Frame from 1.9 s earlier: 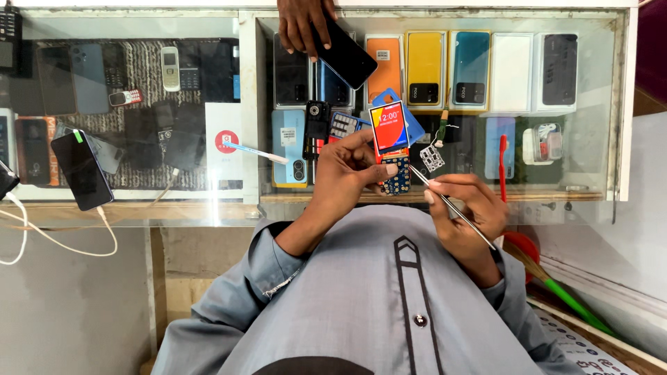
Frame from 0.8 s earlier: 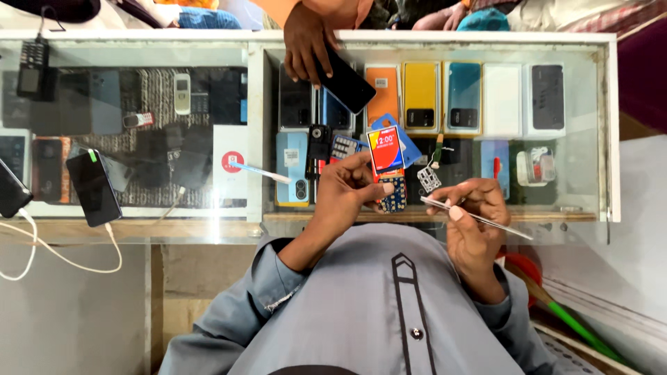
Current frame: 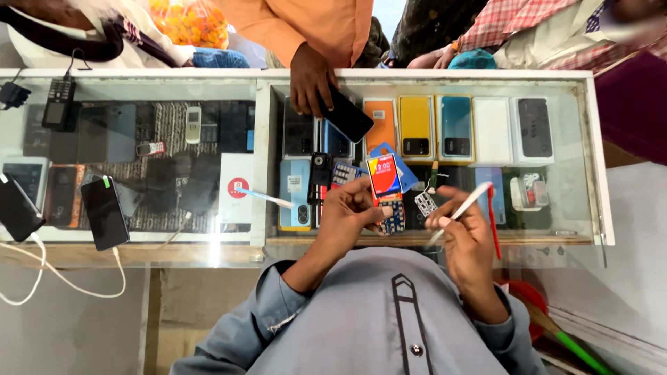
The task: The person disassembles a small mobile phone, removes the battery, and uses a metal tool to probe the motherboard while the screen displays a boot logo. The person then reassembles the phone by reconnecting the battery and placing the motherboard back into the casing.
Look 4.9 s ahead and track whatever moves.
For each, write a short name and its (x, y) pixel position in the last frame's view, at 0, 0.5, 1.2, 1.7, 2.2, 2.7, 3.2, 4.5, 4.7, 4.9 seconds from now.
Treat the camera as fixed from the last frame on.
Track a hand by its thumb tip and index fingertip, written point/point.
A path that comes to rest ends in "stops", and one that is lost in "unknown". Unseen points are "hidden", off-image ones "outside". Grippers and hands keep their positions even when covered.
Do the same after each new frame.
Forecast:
phone motherboard with screen: (387, 195) (393, 194) (392, 194) (392, 200) (406, 206) (434, 206) (428, 210) (410, 215) (398, 210) (376, 199)
red phone battery: hidden hidden hidden hidden (394, 230) (364, 223) (370, 218) hidden hidden (387, 213)
metal tweezers: (460, 213) (431, 211) (437, 206) (435, 209) (441, 219) (467, 215) (456, 213) (454, 196) (468, 199) (477, 215)
left hand: (390, 210)/(386, 178) (397, 211)/(394, 179) (385, 200)/(392, 187) (372, 185)/(390, 197) (383, 196)/(399, 215) (362, 221)/(362, 206) (371, 220)/(370, 204) (406, 220)/(404, 220) (393, 211)/(392, 213) (373, 201)/(371, 206)
right hand: (442, 218)/(443, 191) (408, 213)/(405, 212) (405, 215)/(406, 204) (404, 232)/(399, 215) (421, 210)/(423, 195) (449, 207)/(456, 199) (439, 213)/(447, 205) (424, 208)/(430, 191) (439, 205)/(445, 191) (463, 224)/(472, 211)

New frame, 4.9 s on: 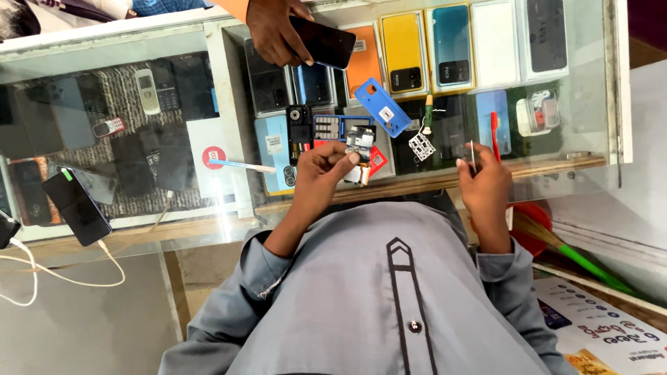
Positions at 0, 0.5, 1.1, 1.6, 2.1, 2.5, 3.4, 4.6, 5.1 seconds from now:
phone motherboard with screen: (359, 152) (352, 146) (356, 165) (352, 166) (355, 163) (366, 167) (397, 166) (395, 151) (396, 152)
metal tweezers: (472, 156) (469, 133) (464, 145) (464, 145) (464, 145) (464, 145) (458, 147) stops
small green-handled tool: (427, 114) (427, 114) (427, 114) (428, 110) (484, 116) stops
left hand: (356, 155)/(354, 161) (346, 148)/(350, 148) (352, 160)/(356, 163) (349, 161)/(356, 161) (351, 159)/(354, 160) (361, 168)/(362, 164) (396, 161)/(400, 155) (390, 149)/(390, 140) (395, 156)/(390, 141)
right hand: (459, 162)/(468, 146) (462, 143)/(474, 124) (426, 152)/(433, 138) (423, 121)/(436, 102) (472, 126)/(488, 114) (415, 161)/(421, 150) (439, 156)/(447, 142) (408, 193)/(407, 190) (412, 180)/(407, 182)

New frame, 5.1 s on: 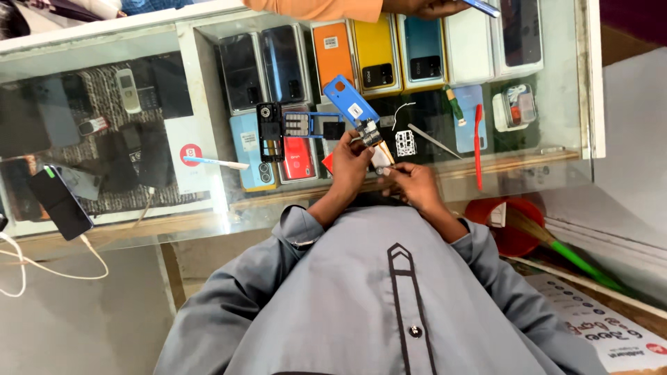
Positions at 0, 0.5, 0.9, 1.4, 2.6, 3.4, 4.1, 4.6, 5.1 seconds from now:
phone motherboard with screen: (374, 144) (374, 147) (379, 152) (383, 155) (387, 162) stops
left hand: (372, 148)/(367, 133) (371, 145)/(363, 132) (371, 144)/(367, 138) (374, 145)/(369, 137) (363, 186)/(358, 183) stops
right hand: (388, 170)/(385, 173) (393, 167)/(401, 169) (406, 165)/(410, 167) (409, 166)/(409, 158) (405, 163)/(408, 162) stops

